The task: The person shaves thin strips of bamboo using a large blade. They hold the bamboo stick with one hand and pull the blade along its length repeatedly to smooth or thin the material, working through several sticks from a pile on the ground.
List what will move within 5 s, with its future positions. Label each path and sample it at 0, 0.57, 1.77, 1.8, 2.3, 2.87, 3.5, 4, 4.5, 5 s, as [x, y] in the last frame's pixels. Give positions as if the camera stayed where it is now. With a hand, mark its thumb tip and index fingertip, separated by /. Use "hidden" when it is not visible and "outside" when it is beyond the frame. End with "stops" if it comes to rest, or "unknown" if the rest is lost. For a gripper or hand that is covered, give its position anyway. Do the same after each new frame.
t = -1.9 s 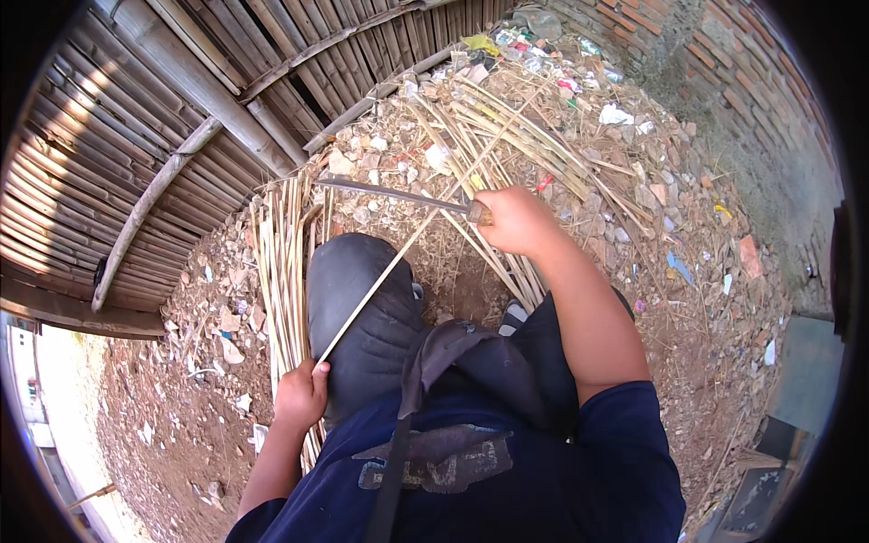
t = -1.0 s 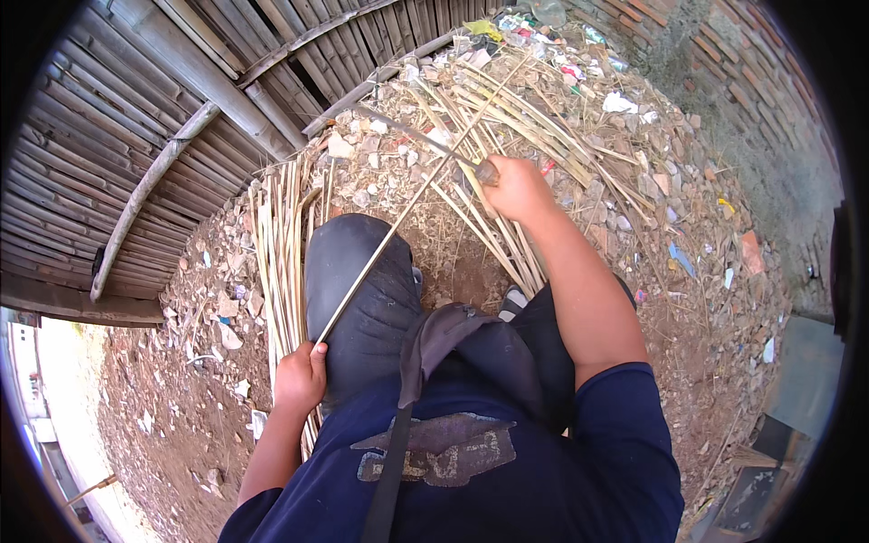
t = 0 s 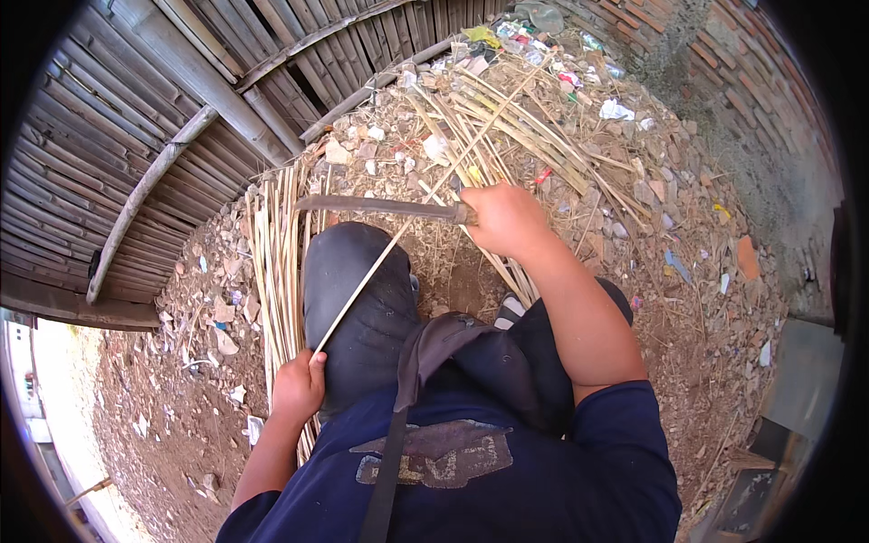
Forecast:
long metal knife: [387, 206] [450, 153] [476, 135] [492, 131] [506, 92] [406, 173] [382, 213] [427, 169] [451, 160] [376, 214]
long thin bamboo strip: [414, 214] [417, 205] [426, 204] [428, 205] [427, 185] [426, 194] [425, 202] [427, 201] [429, 203] [424, 208]
left hand: [321, 354]/[312, 368] [316, 344]/[312, 365] [312, 341]/[308, 374] [312, 340]/[307, 373] [313, 340]/[300, 351] [327, 353]/[308, 363] [319, 346]/[313, 370] stops
right hand: [477, 221]/[475, 212] [491, 199]/[491, 190] [509, 190]/[507, 176] [515, 184]/[515, 171] [518, 165]/[526, 156] [481, 212]/[481, 198] [470, 225]/[469, 215] [481, 213]/[481, 203] [495, 199]/[494, 193] [467, 233]/[459, 217]

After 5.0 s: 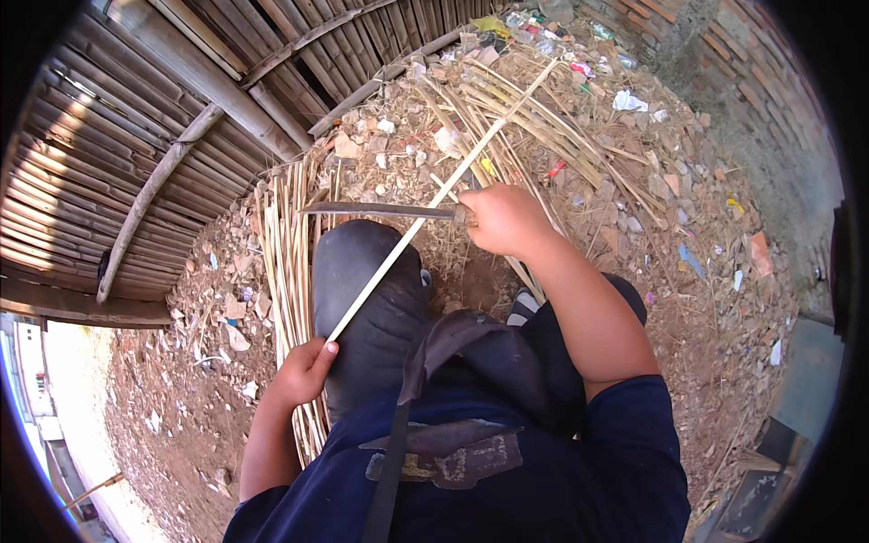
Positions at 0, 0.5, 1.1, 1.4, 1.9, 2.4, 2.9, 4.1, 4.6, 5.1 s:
long metal knife: [387, 209] [422, 162] [437, 166] [405, 188] [458, 154] [425, 148] [394, 205] [410, 197] [429, 170] [439, 157]
right hand: [480, 228]/[472, 211] [494, 204]/[493, 192] [490, 216]/[486, 205] [490, 209]/[484, 195] [500, 201]/[497, 192] [504, 196]/[503, 182] [489, 215]/[487, 206] [510, 215]/[502, 198] [516, 213]/[509, 198] [516, 203]/[510, 192]

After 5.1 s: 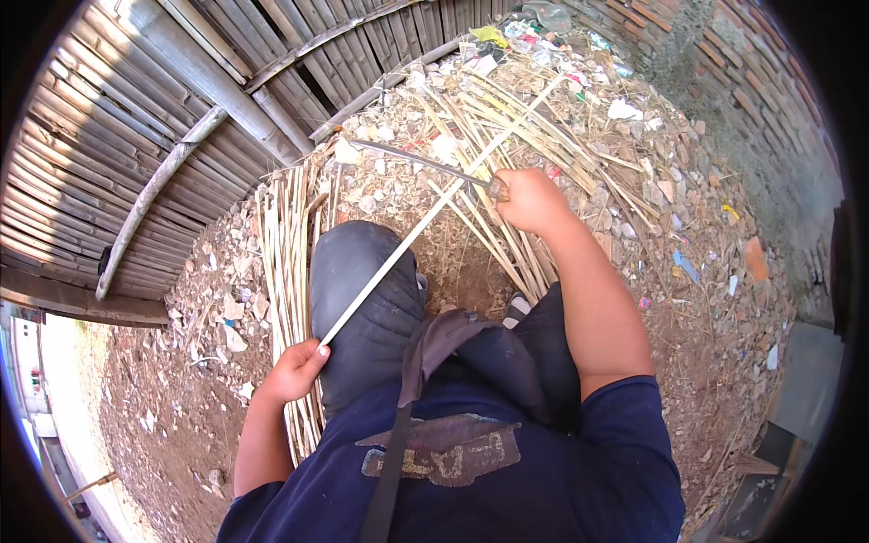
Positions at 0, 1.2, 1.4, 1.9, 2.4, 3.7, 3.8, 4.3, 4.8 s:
long metal knife: [429, 163] [463, 151] [415, 177] [462, 151] [472, 154] [407, 173] [405, 191] [470, 156] [455, 142]
right hand: [504, 206]/[499, 195] [508, 188]/[504, 175] [491, 217]/[490, 203] [506, 194]/[501, 183] [513, 190]/[505, 174] [490, 206]/[490, 189] [495, 214]/[489, 199] [508, 193]/[506, 180] [510, 188]/[509, 173]

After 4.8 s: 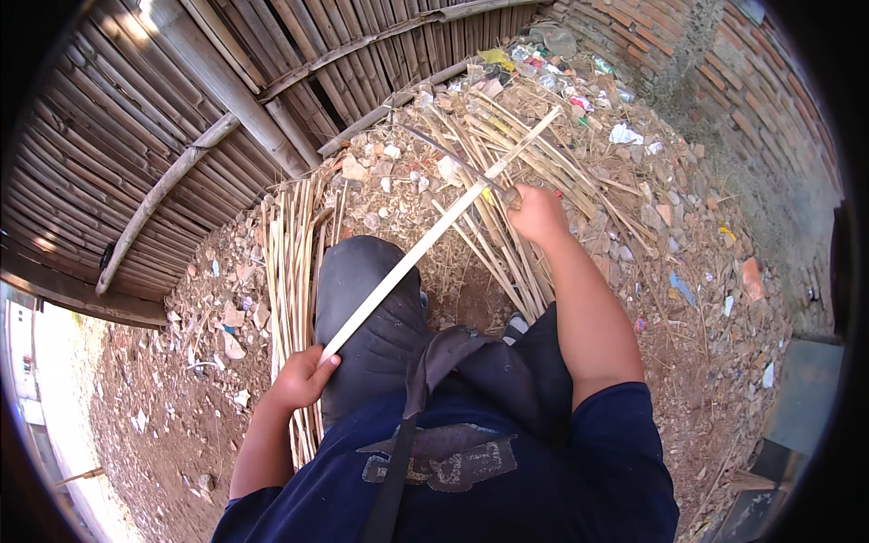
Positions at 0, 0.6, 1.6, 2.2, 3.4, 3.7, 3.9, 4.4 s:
long metal knife: [462, 163] [453, 151] [438, 183] [419, 195] [445, 210] [408, 217] [424, 196] [397, 217]
long thin bamboo strip: [439, 228] [436, 208] [434, 227] [436, 213] [449, 221] stops
right hand: [513, 210]/[513, 195] [505, 208]/[509, 194] [507, 220]/[508, 203] [490, 233]/[490, 215] [504, 242]/[499, 229] [497, 242]/[491, 229] [498, 233]/[497, 222] [486, 238]/[484, 227]

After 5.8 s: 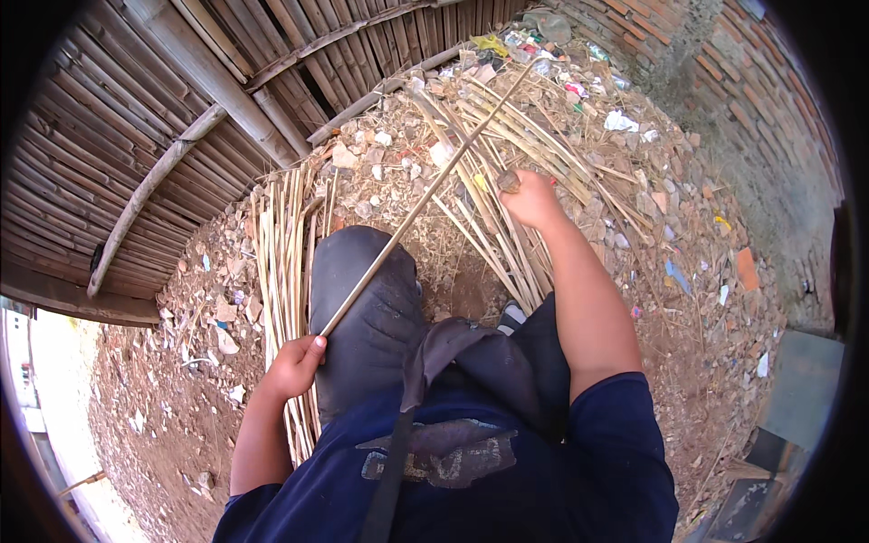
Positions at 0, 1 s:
long thin bamboo strip: [425, 198] [435, 216]

